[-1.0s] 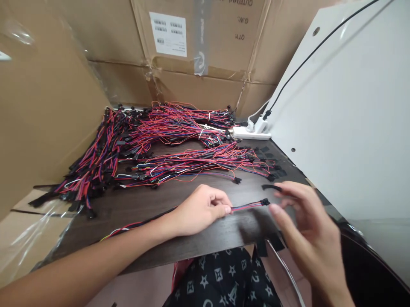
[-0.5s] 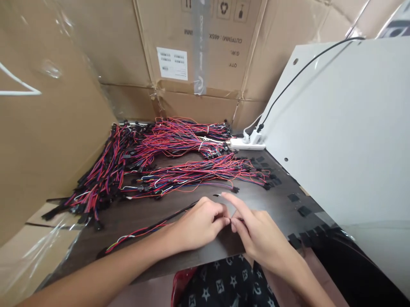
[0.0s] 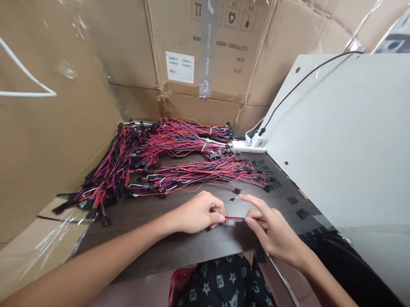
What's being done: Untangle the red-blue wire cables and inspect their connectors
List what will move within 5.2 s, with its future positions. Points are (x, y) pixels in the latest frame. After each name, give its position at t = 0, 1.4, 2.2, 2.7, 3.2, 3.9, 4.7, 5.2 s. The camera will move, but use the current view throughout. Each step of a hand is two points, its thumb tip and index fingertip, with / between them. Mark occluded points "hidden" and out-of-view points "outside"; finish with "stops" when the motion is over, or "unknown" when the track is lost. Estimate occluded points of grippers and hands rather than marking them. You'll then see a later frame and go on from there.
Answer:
red-blue wire cable with black connectors: (229, 219) (186, 195) (184, 203) (182, 207) (180, 209) stops
small strip of black tape: (233, 200) (210, 191) (225, 187) (222, 191) (214, 193) (219, 184) (218, 185) (222, 187)
left hand: (223, 219)/(223, 226) (216, 218)/(220, 225) (226, 220)/(222, 221) (220, 224)/(226, 223) (226, 221)/(224, 223) (225, 213)/(224, 216) (226, 204)/(224, 211) (226, 208)/(225, 212)
right hand: (249, 216)/(238, 195) (232, 222)/(216, 189) (236, 221)/(228, 187) (237, 221)/(228, 190) (235, 222)/(219, 192) (233, 211)/(223, 184) (231, 211)/(222, 183) (236, 206)/(225, 186)

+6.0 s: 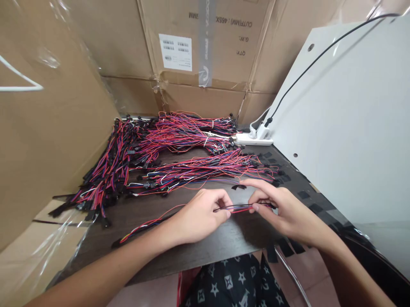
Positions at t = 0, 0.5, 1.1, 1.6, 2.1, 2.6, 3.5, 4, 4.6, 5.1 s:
red-blue wire cable with black connectors: (181, 212) (192, 212) (184, 211) (183, 208) (182, 205) (178, 209) (180, 208) (178, 208) (177, 210) (180, 204)
small strip of black tape: (236, 187) (237, 181) (232, 177) (226, 181) (215, 186) (220, 181) (230, 176) (218, 182) (218, 177) hidden
left hand: (230, 213)/(230, 216) (233, 209)/(228, 214) (231, 210)/(237, 215) (230, 213)/(234, 215) (222, 213)/(229, 219) (232, 210)/(231, 214) (231, 204)/(231, 214) (229, 205)/(228, 212) (226, 206)/(226, 207) (222, 201)/(229, 207)
right hand: (255, 205)/(239, 184) (257, 205)/(241, 179) (250, 203)/(236, 174) (244, 204)/(229, 180) (241, 213)/(220, 186) (240, 207)/(225, 179) (245, 203)/(232, 175) (237, 208)/(223, 179) (234, 203)/(221, 175) (233, 200)/(224, 170)

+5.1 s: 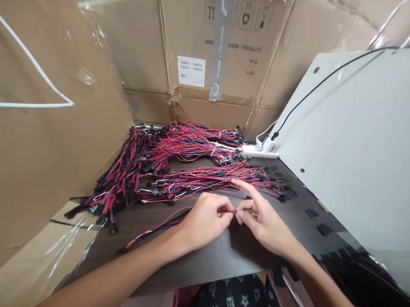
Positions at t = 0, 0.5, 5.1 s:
left hand: (227, 214)/(234, 221) (227, 208)/(231, 215) (221, 218)/(224, 225)

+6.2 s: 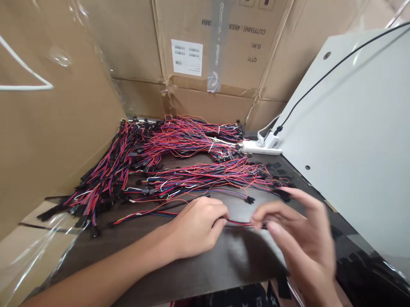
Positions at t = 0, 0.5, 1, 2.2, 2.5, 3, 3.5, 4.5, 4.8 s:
red-blue wire cable with black connectors: (181, 212) (180, 211) (182, 209) (179, 214) (180, 214) (180, 215) (180, 214) (191, 217) (190, 218)
small strip of black tape: (281, 193) (233, 187) (233, 182) (229, 193) (231, 190) (236, 197) (238, 211) (232, 207) (231, 205)
left hand: (222, 219)/(227, 227) (227, 218)/(231, 225) (231, 217)/(234, 224) (228, 215)/(233, 224) (232, 218)/(239, 222) (232, 217)/(233, 226) (229, 217)/(231, 229) (231, 217)/(227, 222) (232, 217)/(228, 222)
right hand: (277, 222)/(287, 192) (245, 219)/(236, 185) (243, 217)/(235, 182) (240, 218)/(232, 192) (243, 217)/(235, 190) (247, 211)/(239, 195) (239, 213)/(239, 216) (241, 216)/(240, 220) (240, 212)/(235, 217)

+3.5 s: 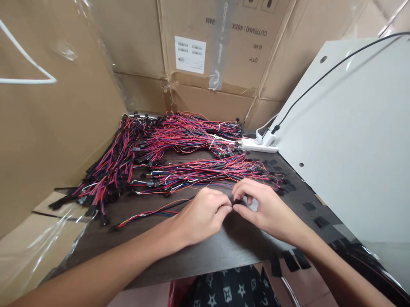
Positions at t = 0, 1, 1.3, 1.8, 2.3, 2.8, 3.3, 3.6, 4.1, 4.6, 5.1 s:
red-blue wire cable with black connectors: (184, 205) (195, 207) (194, 207) (182, 209) (180, 210) (233, 211) (181, 212) (186, 204) (235, 219) (228, 210) (183, 211)
small strip of black tape: (238, 202) (233, 198) (231, 197) (234, 201) (235, 209) (236, 211) hidden hidden hidden (237, 211) hidden
left hand: (229, 207)/(231, 217) (231, 207)/(228, 211) (233, 207)/(228, 211) (230, 202)/(234, 211) (232, 212)/(228, 219) (236, 215)/(234, 217) (233, 214)/(236, 208) (235, 215)/(236, 216) (240, 221)/(229, 219) (237, 222)/(233, 223) (235, 213)/(240, 216)
right hand: (239, 204)/(238, 206) (240, 206)/(240, 209) (239, 203)/(235, 207) (238, 202)/(236, 208) (239, 211)/(233, 211) (242, 213)/(237, 221) (235, 202)/(243, 210) (236, 204)/(240, 214) (244, 222)/(235, 221) (243, 210)/(242, 217) (238, 209)/(240, 216)

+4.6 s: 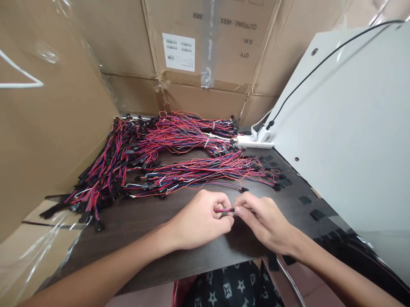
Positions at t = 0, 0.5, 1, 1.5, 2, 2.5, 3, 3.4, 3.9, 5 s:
red-blue wire cable with black connectors: (223, 210) (177, 213) (175, 214) (223, 199) (223, 209) (227, 206) (227, 203) (229, 198) (232, 190) (238, 197)
left hand: (232, 220)/(229, 222) (229, 212)/(235, 215) (231, 210)/(229, 222) (211, 198)/(208, 212) (217, 217)/(221, 222) (205, 194)/(207, 195) (197, 222)/(195, 228) (207, 208)/(204, 215) (210, 191)/(189, 195) (195, 160)/(192, 173)
right hand: (238, 209)/(238, 216) (233, 208)/(235, 214) (243, 208)/(231, 208) (270, 195)/(260, 200) (228, 215)/(224, 214) (232, 202)/(228, 209) (231, 201)/(227, 208) (235, 194)/(232, 201) (236, 188)/(233, 195) (244, 195)/(239, 200)

